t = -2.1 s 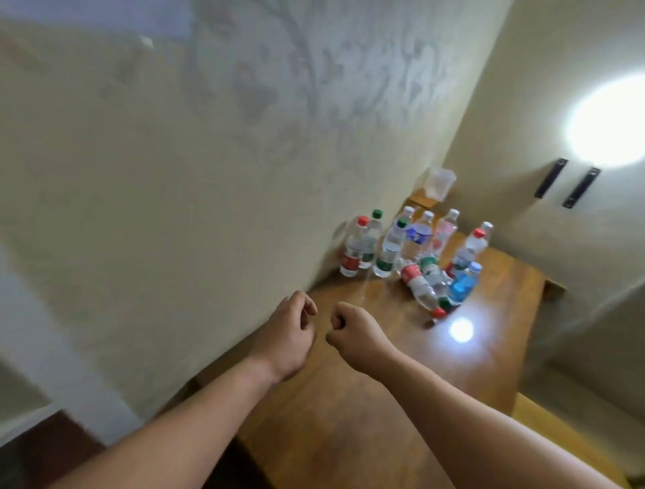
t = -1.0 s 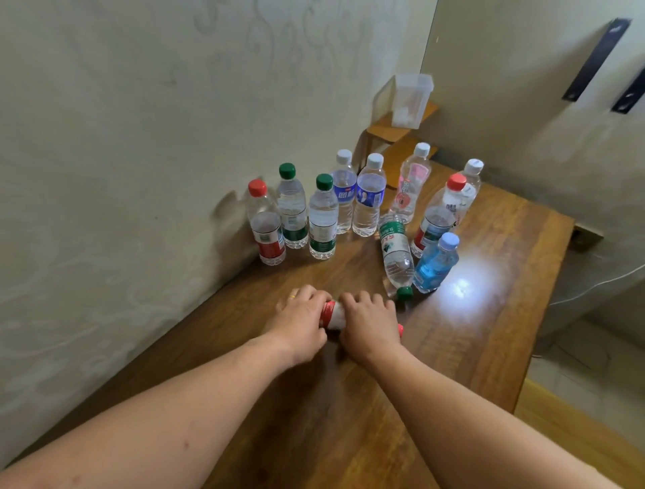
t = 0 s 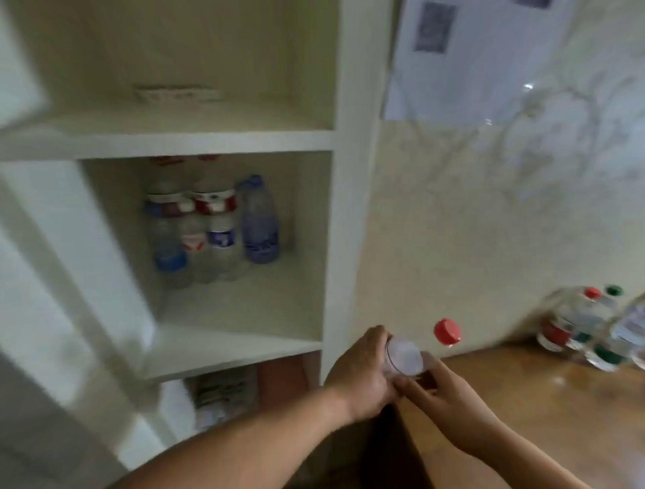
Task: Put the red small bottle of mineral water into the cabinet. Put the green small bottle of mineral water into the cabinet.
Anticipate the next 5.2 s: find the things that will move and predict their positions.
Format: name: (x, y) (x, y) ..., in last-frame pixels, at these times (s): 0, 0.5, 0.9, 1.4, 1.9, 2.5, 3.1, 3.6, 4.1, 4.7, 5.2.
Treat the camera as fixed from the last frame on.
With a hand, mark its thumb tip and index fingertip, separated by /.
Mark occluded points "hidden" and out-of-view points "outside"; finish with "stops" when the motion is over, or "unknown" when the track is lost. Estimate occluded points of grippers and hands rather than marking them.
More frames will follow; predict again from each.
small red-capped water bottle: (415, 358) (237, 275) (250, 258) (246, 240) stops
small green-capped water bottle: outside outside outside outside outside outside outside outside outside outside (507, 384)
left hand: (411, 386)/(394, 349) (253, 305)/(239, 278) (258, 279)/(244, 265) (240, 282)/(233, 262) (241, 283)/(236, 265) (271, 304)/(269, 305) (565, 412)/(554, 407) outside (642, 420)/(641, 411) outside/(635, 378) (525, 411)/(506, 373)
right hand: (391, 380)/(396, 367) (248, 300)/(253, 284) (253, 287)/(251, 287) (247, 276)/(255, 258) (249, 277)/(265, 260) (281, 310)/(276, 306) (606, 450)/(622, 452) outside outside outside (523, 398)/(513, 377)

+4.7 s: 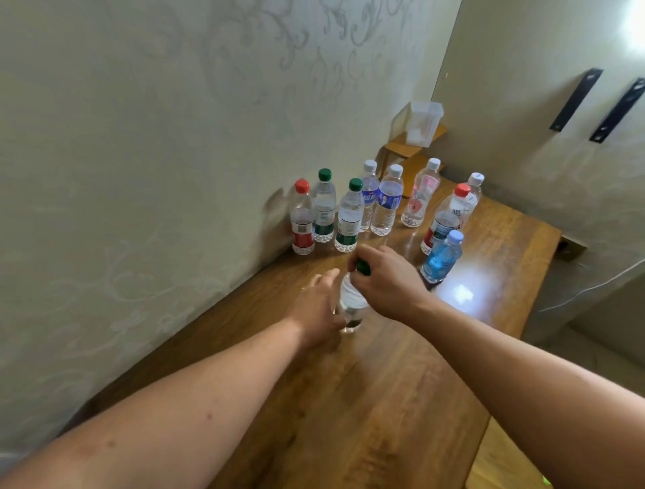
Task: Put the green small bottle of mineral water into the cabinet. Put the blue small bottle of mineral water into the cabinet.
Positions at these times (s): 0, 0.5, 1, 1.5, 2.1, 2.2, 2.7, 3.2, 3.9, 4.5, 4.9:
small green-capped water bottle: (353, 299) (37, 454) outside outside outside outside outside stops
short blue water bottle: (441, 258) (441, 258) (441, 258) (441, 258) (441, 258) (441, 258) (441, 258) (441, 258) (441, 258) (442, 256) (428, 270)
left hand: (363, 319)/(342, 270) (81, 476)/(72, 414) outside outside outside outside outside outside (300, 340)/(304, 310) (404, 280)/(397, 261) (405, 302)/(397, 277)
right hand: (353, 273)/(350, 270) (40, 480)/(85, 413) outside outside outside outside outside outside (349, 325)/(359, 340) (426, 256)/(456, 240) (415, 276)/(434, 255)

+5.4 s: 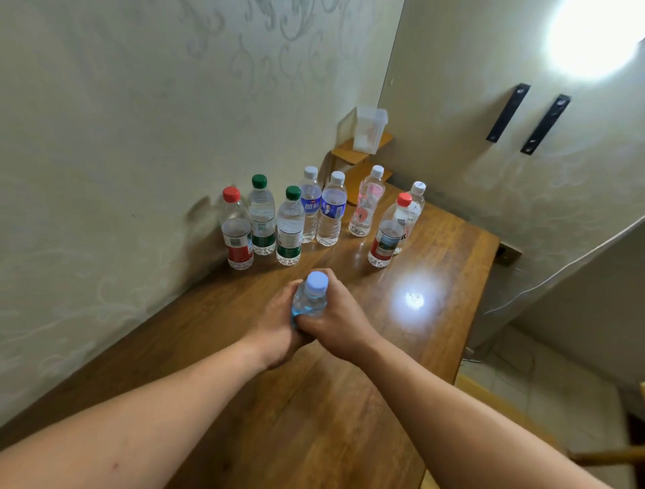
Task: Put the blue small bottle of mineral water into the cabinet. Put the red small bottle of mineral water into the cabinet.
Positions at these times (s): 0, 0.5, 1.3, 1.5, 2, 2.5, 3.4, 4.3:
short blue water bottle: (309, 299) outside hidden hidden hidden hidden hidden hidden
left hand: (319, 334)/(313, 287) outside/(26, 478) unknown
right hand: (300, 320)/(308, 289) outside/(47, 438) unknown

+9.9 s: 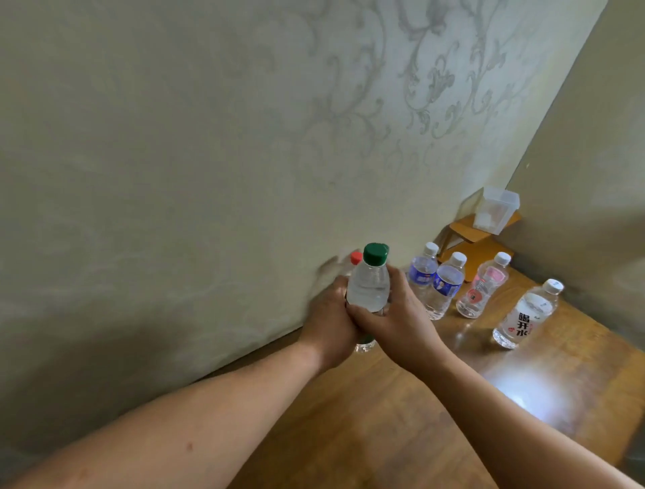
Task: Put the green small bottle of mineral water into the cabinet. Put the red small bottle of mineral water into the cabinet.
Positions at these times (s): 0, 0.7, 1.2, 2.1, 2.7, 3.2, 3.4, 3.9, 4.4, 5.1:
small green-capped water bottle: (368, 294) outside outside outside outside stops
small red-capped water bottle: (352, 268) (352, 268) (352, 268) (352, 268) (352, 268) (352, 268) (352, 268) (343, 287) (337, 295) (184, 321)
left hand: (370, 319)/(368, 296) outside outside outside outside (128, 400)/(101, 411) (250, 359)/(242, 350) (343, 292)/(320, 266) (345, 314)/(336, 278) (183, 353)/(163, 315)
right hand: (351, 308)/(372, 268) outside outside outside outside (177, 398)/(184, 394) (307, 374)/(314, 366) (344, 277)/(362, 244) (332, 296)/(342, 277) (133, 360)/(159, 311)

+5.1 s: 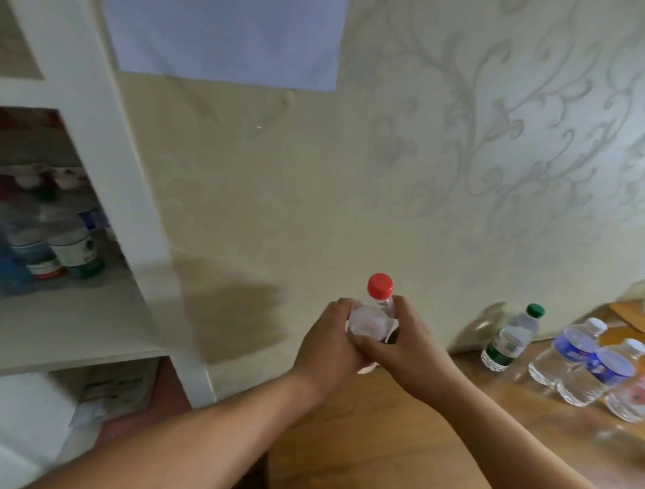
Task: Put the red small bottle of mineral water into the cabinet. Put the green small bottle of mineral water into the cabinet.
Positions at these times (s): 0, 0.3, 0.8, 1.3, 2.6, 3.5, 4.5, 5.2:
small red-capped water bottle: (372, 323) (248, 307) (94, 270) (118, 241) (97, 239) stops
small green-capped water bottle: (512, 338) (512, 338) (512, 338) (512, 338) (512, 338) (504, 338) (470, 333) (117, 287)
left hand: (383, 350)/(365, 313) (242, 338)/(234, 300) (74, 299)/(67, 264) (111, 283)/(105, 264) (201, 325)/(199, 315) (506, 337)/(505, 306) (492, 364)/(500, 328) (51, 309)/(41, 273)
right hand: (354, 342)/(371, 309) (193, 330)/(225, 296) (34, 296)/(70, 266) (98, 254)/(96, 250) (215, 336)/(212, 330) (524, 344)/(546, 326) (466, 341)/(483, 308) (8, 305)/(54, 256)

